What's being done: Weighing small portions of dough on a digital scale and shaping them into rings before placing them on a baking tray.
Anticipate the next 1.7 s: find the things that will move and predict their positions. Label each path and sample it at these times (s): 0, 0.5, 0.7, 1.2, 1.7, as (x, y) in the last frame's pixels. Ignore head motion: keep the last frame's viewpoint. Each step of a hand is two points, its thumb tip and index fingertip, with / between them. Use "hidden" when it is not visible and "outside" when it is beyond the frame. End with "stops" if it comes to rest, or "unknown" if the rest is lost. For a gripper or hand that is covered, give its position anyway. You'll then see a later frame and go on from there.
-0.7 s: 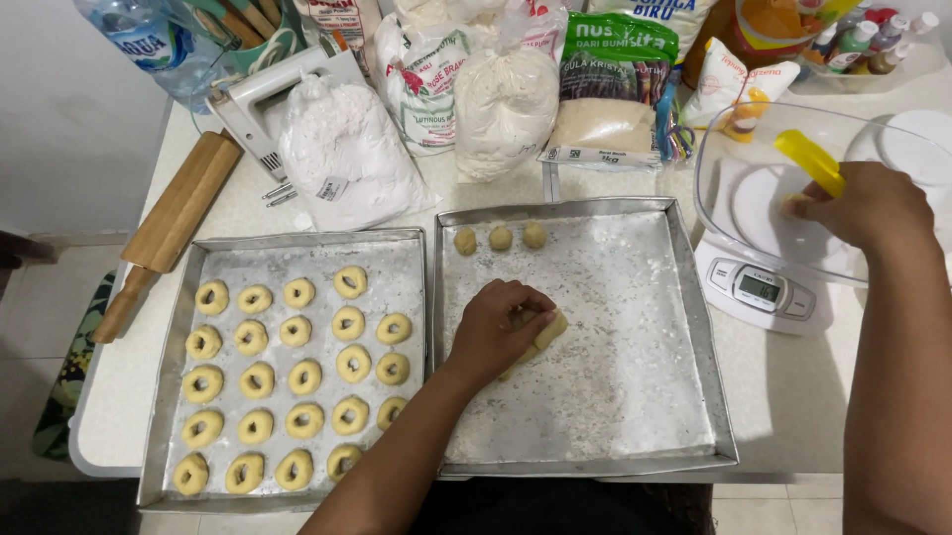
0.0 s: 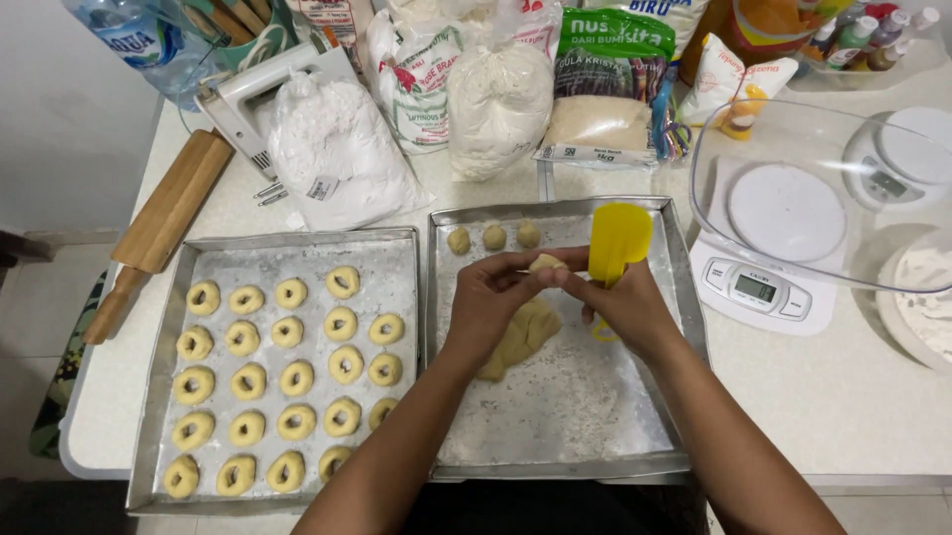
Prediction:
yellow plastic spatula: (614, 259) (598, 270) (605, 267) (604, 275) (639, 246)
small piece of dough: (546, 265) (543, 274) (540, 283) (543, 281) (569, 266)
left hand: (556, 271)/(545, 250) (533, 276)/(535, 261) (536, 282)/(546, 267) (538, 271)/(537, 264) (579, 268)/(573, 253)
right hand: (551, 272)/(552, 251) (543, 285)/(550, 262) (535, 276)/(540, 264) (544, 276)/(545, 268) (613, 240)/(619, 233)

